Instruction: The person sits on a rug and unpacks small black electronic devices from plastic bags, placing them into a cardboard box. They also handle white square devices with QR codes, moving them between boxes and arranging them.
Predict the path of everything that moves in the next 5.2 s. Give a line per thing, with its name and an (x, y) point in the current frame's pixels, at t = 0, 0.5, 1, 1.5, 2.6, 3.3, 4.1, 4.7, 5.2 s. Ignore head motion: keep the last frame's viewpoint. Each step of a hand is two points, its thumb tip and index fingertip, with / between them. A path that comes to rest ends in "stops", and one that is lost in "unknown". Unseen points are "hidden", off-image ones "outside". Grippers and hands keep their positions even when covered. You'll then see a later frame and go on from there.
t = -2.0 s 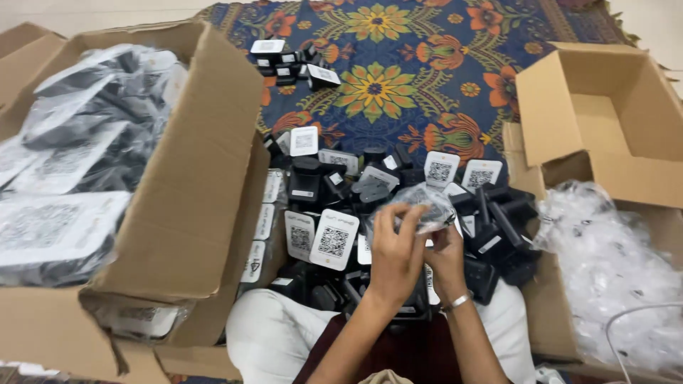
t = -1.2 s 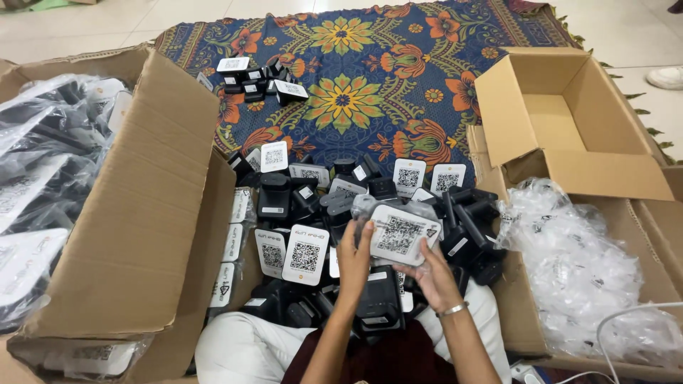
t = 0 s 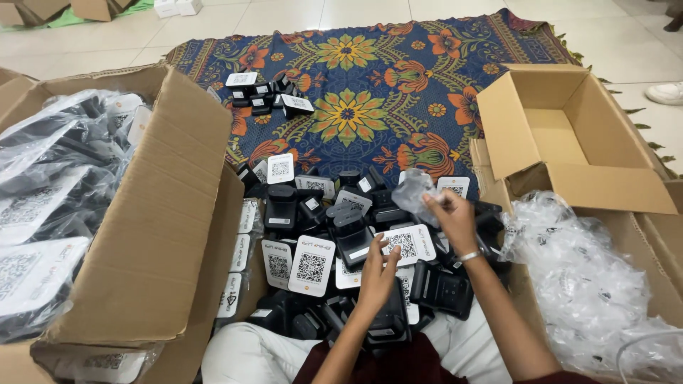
cardboard box of bagged devices: (101, 213) (101, 213) (101, 213) (101, 213) (101, 213) (73, 210) (77, 212) (61, 212) (54, 221)
clear plastic bag: (414, 194) (418, 257) (517, 261) (518, 266) hidden hidden hidden hidden hidden
left hand: (398, 249)/(382, 234) (417, 262)/(415, 247) (489, 288)/(494, 253) (502, 295)/(511, 264) (445, 255)/(451, 224) (137, 149)/(121, 138) (149, 160)/(148, 158) (136, 149)/(138, 153) (108, 139)/(110, 134)
right hand: (430, 198)/(438, 210) (418, 253)/(417, 224) (504, 261)/(503, 261) (500, 279)/(498, 264) (503, 238)/(496, 224) (149, 215)/(120, 191) (125, 210)/(132, 204) stops

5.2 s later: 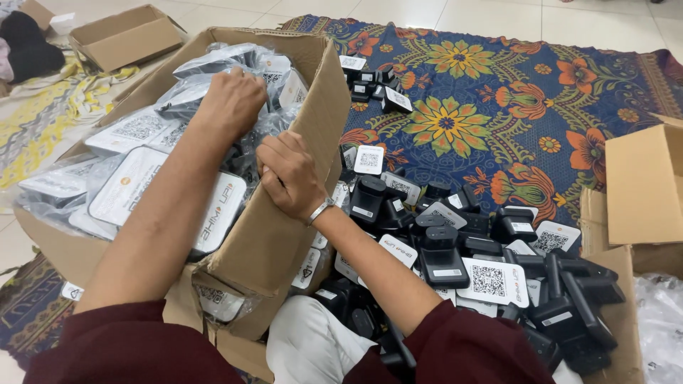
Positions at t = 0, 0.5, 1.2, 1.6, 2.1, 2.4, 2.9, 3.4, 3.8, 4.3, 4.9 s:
cardboard box of bagged devices: (203, 165) (204, 163) (217, 163) (227, 157) (245, 163) (284, 169) (424, 165) (555, 116) (533, 157) (534, 154) (529, 162)
left hand: (248, 99)/(250, 94) (261, 99)/(257, 94) (167, 112)/(140, 101) (162, 110)/(153, 102) (182, 102)/(179, 99) (239, 95)/(237, 91) (414, 62)/(415, 58) (571, 38)/(576, 32) (537, 115)/(537, 116) (534, 150)/(527, 141) (542, 182)/(523, 172)
right hand: (263, 169)/(267, 166) (269, 175)/(276, 176) (294, 196)/(304, 199) (297, 198)/(304, 203) (299, 193)/(333, 158) (370, 198)/(379, 192) (477, 236)/(478, 233) (545, 182)/(541, 182) (531, 199)/(521, 204) (519, 190)/(528, 186) (513, 213)/(512, 212)

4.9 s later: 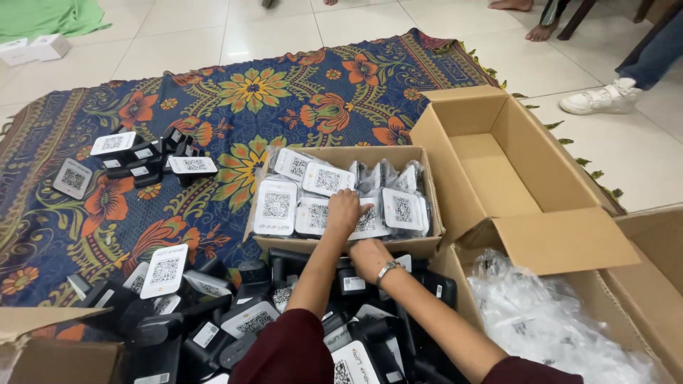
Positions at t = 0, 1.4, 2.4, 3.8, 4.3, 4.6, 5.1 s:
cardboard box of bagged devices: (344, 201) (361, 190) stops
black device with white QR face: hidden outside (314, 383) (234, 279) (278, 235) (261, 258) (259, 274)
left hand: (373, 206)/(353, 201) outside (288, 380)/(293, 360) (156, 352)/(190, 325) (176, 340)/(201, 318) (216, 326)/(223, 310) outside/(287, 371)
right hand: (357, 262)/(357, 259) outside/(368, 379) outside/(396, 383) (248, 290)/(261, 266) (249, 269)/(264, 235) (236, 281)/(259, 248) outside/(293, 371)

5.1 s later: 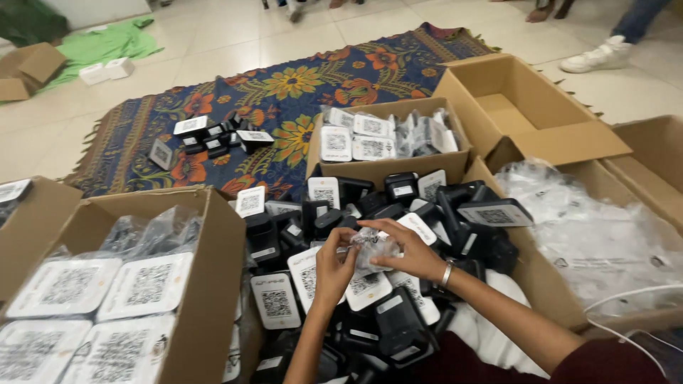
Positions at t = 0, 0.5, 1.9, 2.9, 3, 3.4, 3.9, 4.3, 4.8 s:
clear plastic bag: (370, 249) (553, 178) hidden hidden hidden hidden hidden hidden hidden
black device with white QR face: (494, 214) (494, 214) (487, 209) (386, 185) (391, 185) hidden hidden hidden hidden
black device with white QR face: hidden hidden hidden (435, 270) (429, 256) (366, 163) (339, 173) (343, 187) (343, 187)
black device with white QR face: hidden hidden hidden (323, 266) (323, 266) (323, 266) (323, 266) (323, 266) (304, 266)
left hand: (363, 248)/(358, 237) (495, 263)/(498, 229) (480, 300)/(463, 272) (430, 304)/(431, 267) (428, 287)/(421, 251) (379, 178)/(359, 155) (349, 187)/(317, 176) (366, 283)/(354, 242) (335, 242)/(336, 218)
right hand: (373, 256)/(366, 225) (504, 206)/(514, 187) (485, 232)/(484, 210) (392, 186)/(387, 172) (402, 189)/(399, 173) (424, 239)/(439, 218) (401, 263)/(409, 241) (403, 264)/(408, 250) (393, 301)/(407, 269)

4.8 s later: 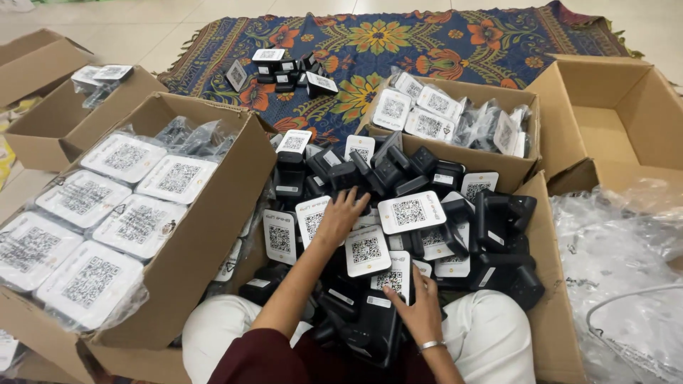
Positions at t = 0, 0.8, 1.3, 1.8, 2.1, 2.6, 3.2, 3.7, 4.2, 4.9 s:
black device with white QR face: (314, 222) (322, 230) (302, 254) (302, 278) (289, 228) (276, 173) (260, 177) stops
black device with white QR face: (391, 279) (375, 287) (377, 291) (392, 284) (399, 232) (360, 155) (346, 156) (346, 156) hidden hidden
black device with white label: hidden hidden hidden hidden hidden hidden (357, 219) (346, 203) (313, 166) (301, 170)
black device with white label: hidden hidden hidden hidden hidden hidden (367, 283) (367, 264) (391, 165) (368, 169)
left hand: (356, 213)/(364, 191) (338, 209)/(325, 192) (335, 236)/(324, 226) (342, 250)/(327, 252) (306, 205)/(299, 220) (301, 199)/(312, 201) (365, 250)/(337, 224) (344, 211)/(337, 211) (326, 192)/(302, 172) (345, 211)/(325, 174)
right hand: (387, 287)/(414, 263) (360, 302)/(395, 261) (364, 321)/(395, 260) (390, 296)/(414, 262) (406, 234)/(421, 212) (372, 147)/(377, 152) (356, 263)/(372, 252) (371, 257)/(387, 238) (404, 173)/(410, 178) (375, 178)/(409, 135)

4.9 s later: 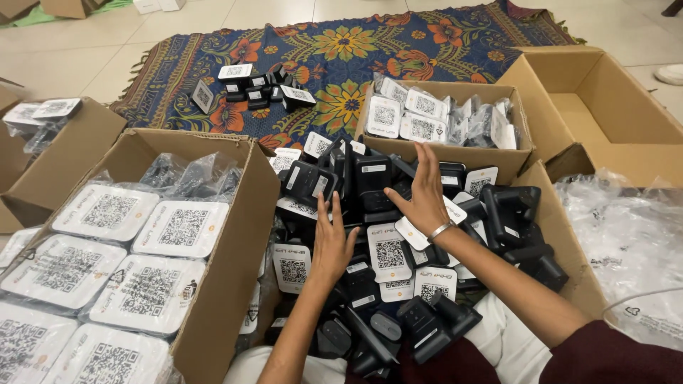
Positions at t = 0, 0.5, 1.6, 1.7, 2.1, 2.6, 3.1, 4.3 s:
black device with white label: (311, 183) (311, 183) (311, 183) (311, 183) (311, 183) (311, 183) (311, 205) (300, 200)
black device with white QR face: hidden hidden (361, 270) (362, 269) (366, 299) (394, 274) (382, 171) (329, 138)
left hand: (357, 227)/(333, 192) (357, 237)/(335, 196) (348, 316)/(342, 287) (345, 305)/(341, 283) (339, 287)/(338, 284) (354, 264)/(334, 261) (304, 208)/(313, 207) (343, 235)/(344, 226)
right hand: (387, 190)/(420, 143) (368, 223)/(386, 174) (367, 335)/(363, 296) (371, 337)/(366, 297) (383, 336)/(385, 299) (398, 280)/(407, 251) (389, 185)/(398, 159) (323, 168)/(319, 171)

